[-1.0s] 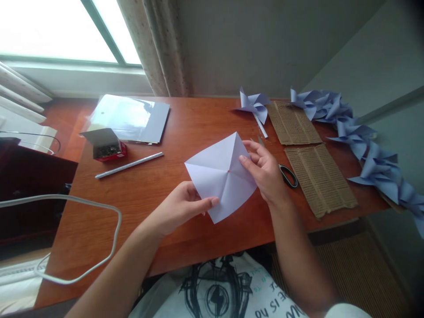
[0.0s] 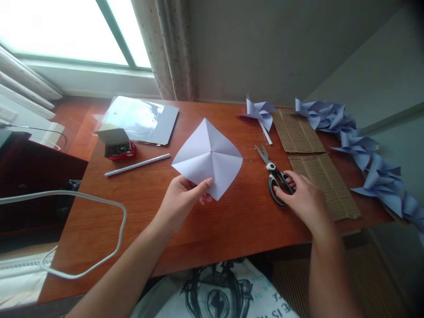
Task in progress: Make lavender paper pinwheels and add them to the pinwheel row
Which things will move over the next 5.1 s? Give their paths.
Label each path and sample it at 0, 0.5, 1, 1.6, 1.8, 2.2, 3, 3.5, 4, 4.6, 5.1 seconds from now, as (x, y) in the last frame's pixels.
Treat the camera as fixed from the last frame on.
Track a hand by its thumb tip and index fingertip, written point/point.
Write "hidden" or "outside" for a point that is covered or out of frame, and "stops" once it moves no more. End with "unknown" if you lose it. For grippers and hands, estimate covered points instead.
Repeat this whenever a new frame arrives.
creased lavender paper square: (209, 156) (203, 151) (184, 141) (190, 149) stops
black and white scissors: (274, 172) (267, 178) (239, 204) (226, 209) (226, 207) stops
left hand: (216, 180)/(209, 191) (215, 178)/(211, 185) (201, 170)/(200, 177) (207, 174)/(207, 183) (208, 174)/(206, 183) (208, 176)/(208, 185) stops
right hand: (277, 187)/(282, 174) (286, 199)/(257, 187) (237, 223)/(231, 206) (224, 232)/(220, 213) (223, 230)/(219, 211) (222, 229)/(218, 210) (223, 227)/(218, 208) (222, 225)/(218, 208) (220, 225)/(217, 209) (220, 226)/(217, 210) (218, 227)/(217, 212)

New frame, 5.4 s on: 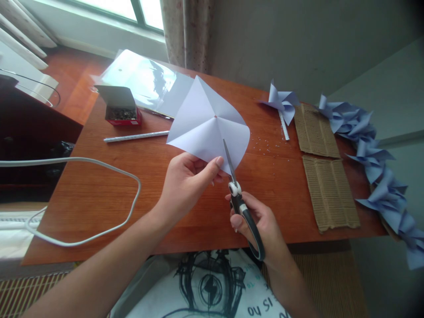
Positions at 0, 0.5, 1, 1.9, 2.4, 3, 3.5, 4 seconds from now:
creased lavender paper square: (211, 125) (209, 129) (209, 129) (207, 134) (205, 134) (209, 139) (213, 143) (214, 142)
left hand: (224, 161)/(223, 171) (227, 160)/(224, 171) (226, 160)/(223, 171) (215, 153)/(210, 162) (216, 155)/(212, 165) (221, 159)/(216, 167) (227, 164)/(221, 172) (229, 167)/(225, 177)
right hand: (228, 216)/(225, 200) (226, 217)/(225, 201) (225, 217)/(225, 201) (222, 219)/(223, 205) (229, 225)/(223, 207) (229, 220)/(222, 201) (234, 215)/(223, 199) (232, 212)/(223, 196)

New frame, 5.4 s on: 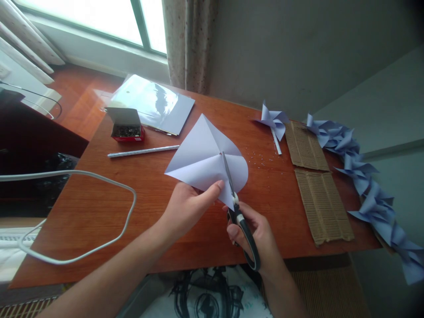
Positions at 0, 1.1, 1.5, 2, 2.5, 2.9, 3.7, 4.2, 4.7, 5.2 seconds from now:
creased lavender paper square: (212, 158) (212, 159) (209, 155) (216, 167) (234, 177) (244, 161) (202, 148) (211, 156) stops
black and white scissors: (237, 206) (236, 206) (235, 216) (278, 190) (287, 178) (291, 181) (246, 214) (238, 211) stops
left hand: (227, 182)/(225, 183) (226, 181)/(225, 184) (217, 178)/(215, 178) (217, 186)/(218, 171) (217, 174)/(227, 176) (241, 205)/(244, 193) (210, 170)/(212, 181) (218, 177)/(219, 192) stops
right hand: (224, 227)/(222, 214) (227, 231)/(222, 217) (238, 244)/(221, 215) (273, 209)/(258, 191) (263, 194)/(264, 172) (260, 186)/(268, 178) (245, 240)/(234, 213) (237, 234)/(227, 211) stops

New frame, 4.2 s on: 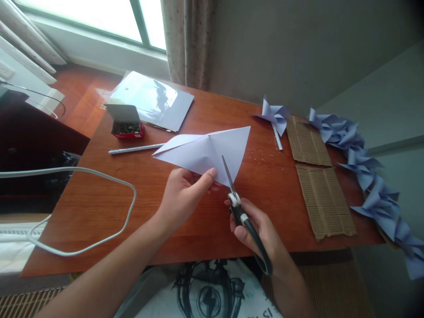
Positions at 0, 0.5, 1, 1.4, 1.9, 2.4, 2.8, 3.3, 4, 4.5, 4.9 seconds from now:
right hand: (235, 227)/(226, 206) (235, 226)/(226, 206) (234, 227)/(226, 205) (236, 223)/(227, 206) (235, 224)/(226, 207) (234, 226)/(226, 205) (233, 226)/(227, 205) (233, 226)/(227, 207) (230, 227)/(228, 210) (228, 226)/(227, 212) (225, 225)/(226, 213)

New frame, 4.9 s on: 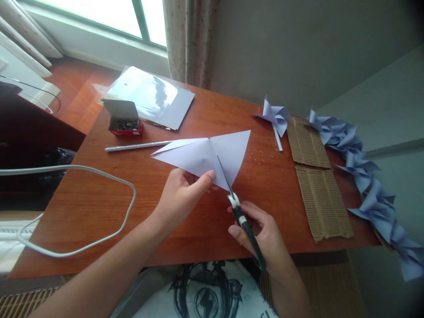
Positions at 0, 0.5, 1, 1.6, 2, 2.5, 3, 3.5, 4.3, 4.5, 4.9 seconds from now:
creased lavender paper square: (208, 154) (209, 157) (213, 162) (214, 164) (214, 164) (215, 163) (215, 163) (215, 163) (213, 163) (212, 163) (199, 154)
black and white scissors: (237, 208) (236, 207) (237, 206) (238, 206) (238, 206) (238, 205) (238, 205) (238, 205) (238, 205) (237, 206) (249, 213)
left hand: (218, 173)/(215, 184) (216, 169)/(212, 185) (223, 174)/(219, 180) (225, 178)/(223, 183) (225, 178)/(223, 181) (225, 178)/(222, 182) (225, 177)/(221, 180) (225, 177)/(222, 181) (225, 177)/(220, 182) (223, 175)/(220, 181) (207, 167)/(205, 172)
right hand: (225, 226)/(225, 213) (228, 230)/(224, 212) (231, 226)/(225, 206) (230, 226)/(226, 204) (229, 227)/(226, 205) (228, 225)/(225, 204) (226, 225)/(225, 208) (225, 224)/(224, 208) (225, 226)/(223, 209) (231, 231)/(224, 209) (253, 242)/(236, 214)

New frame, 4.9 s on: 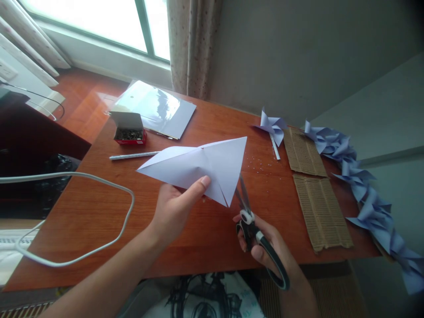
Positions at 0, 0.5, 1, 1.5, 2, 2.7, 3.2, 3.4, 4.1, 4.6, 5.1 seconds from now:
creased lavender paper square: (201, 163) (242, 212) (248, 186) (235, 167) (199, 150) (206, 154) stops
black and white scissors: (248, 222) (271, 191) (294, 191) (279, 186) (253, 213) (239, 219) stops
left hand: (208, 176)/(206, 180) (224, 221)/(224, 217) (222, 181)/(233, 190) (243, 198)/(235, 189) (220, 175)/(217, 181) (227, 184)/(222, 196) stops
right hand: (253, 251)/(236, 222) (282, 206)/(249, 208) (275, 201)/(272, 185) (254, 192)/(256, 191) (258, 236)/(240, 212) (242, 247)/(226, 220) (244, 243)/(229, 219) (243, 240)/(229, 218) stops

